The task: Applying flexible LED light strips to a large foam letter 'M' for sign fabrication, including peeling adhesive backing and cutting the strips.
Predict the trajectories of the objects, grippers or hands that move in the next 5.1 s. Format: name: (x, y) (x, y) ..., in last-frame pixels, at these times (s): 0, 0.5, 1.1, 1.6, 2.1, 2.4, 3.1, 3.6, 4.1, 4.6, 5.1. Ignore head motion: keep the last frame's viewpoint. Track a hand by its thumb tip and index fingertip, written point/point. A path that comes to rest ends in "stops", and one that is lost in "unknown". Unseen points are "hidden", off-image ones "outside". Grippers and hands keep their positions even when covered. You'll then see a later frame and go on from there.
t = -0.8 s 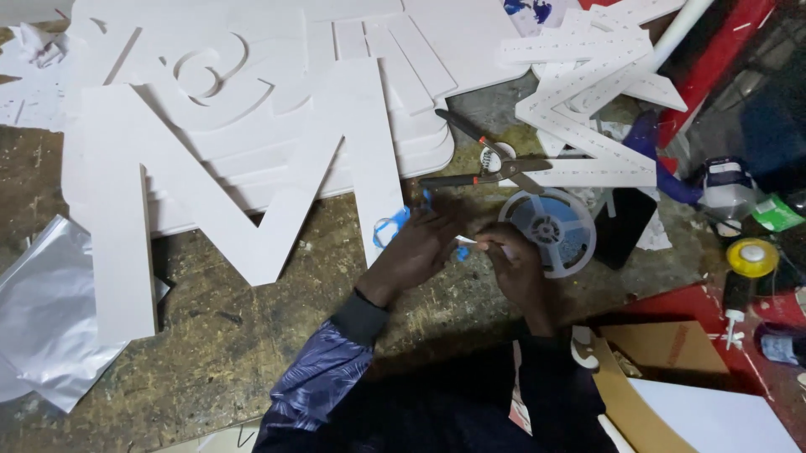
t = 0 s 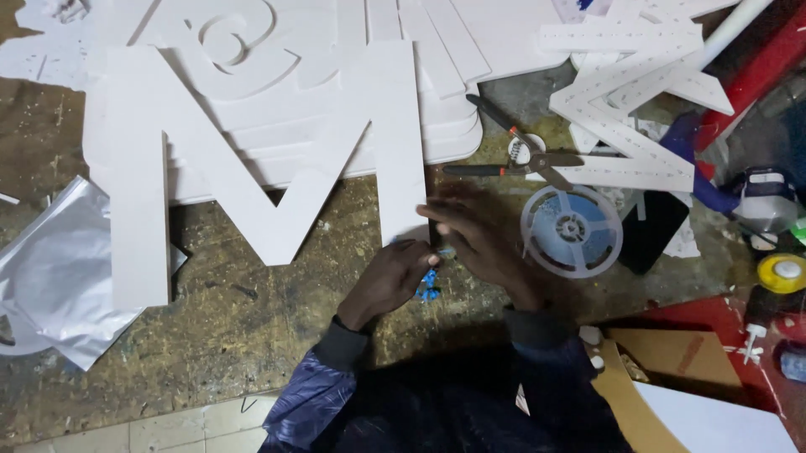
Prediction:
white LED strip: (436, 249) (410, 238) (450, 222) (486, 202) (489, 198) (487, 197) (507, 211) (509, 213) (561, 196) (468, 246) (468, 246)
tangle of blue adhesive backing: (429, 284) (385, 294) (360, 263) (353, 234) (353, 224) (345, 226) (280, 177) (262, 207) (296, 192) (288, 213) (392, 264)
left hand: (435, 259)/(432, 265) (398, 249)/(400, 259) (388, 229)/(385, 238) (360, 222)/(360, 231) (362, 220)/(360, 220) (346, 216)/(353, 203) (245, 182)/(254, 194) (451, 224)/(459, 203) (275, 172)/(280, 174) (276, 219)/(277, 206) (387, 288)/(384, 223)
right hand: (443, 228)/(421, 211) (443, 212)/(417, 216) (478, 215)/(469, 234) (526, 193)/(511, 213) (540, 188)/(521, 198) (541, 189)/(524, 200) (569, 201)/(561, 209) (560, 201)/(543, 210) (608, 207)/(612, 224) (510, 224)/(511, 196) (390, 271)/(386, 265)

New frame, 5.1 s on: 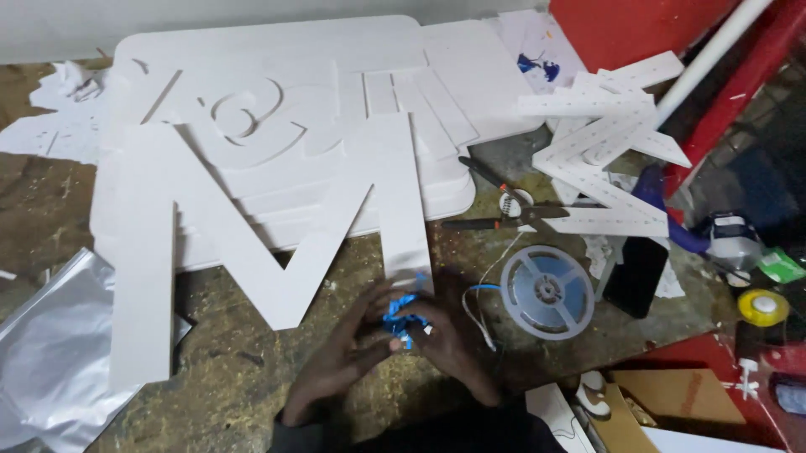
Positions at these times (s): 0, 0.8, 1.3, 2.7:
white LED strip: (471, 302) (471, 302) (484, 315) (397, 257)
tangle of blue adhesive backing: (403, 320) (595, 44) hidden hidden
left hand: (401, 345)/(393, 280) (419, 298)/(419, 288) (479, 317)/(467, 290) (385, 257)/(389, 251)
right hand: (398, 326)/(394, 320) (549, 241)/(535, 227) (493, 313)/(485, 292) (593, 270)/(592, 263)

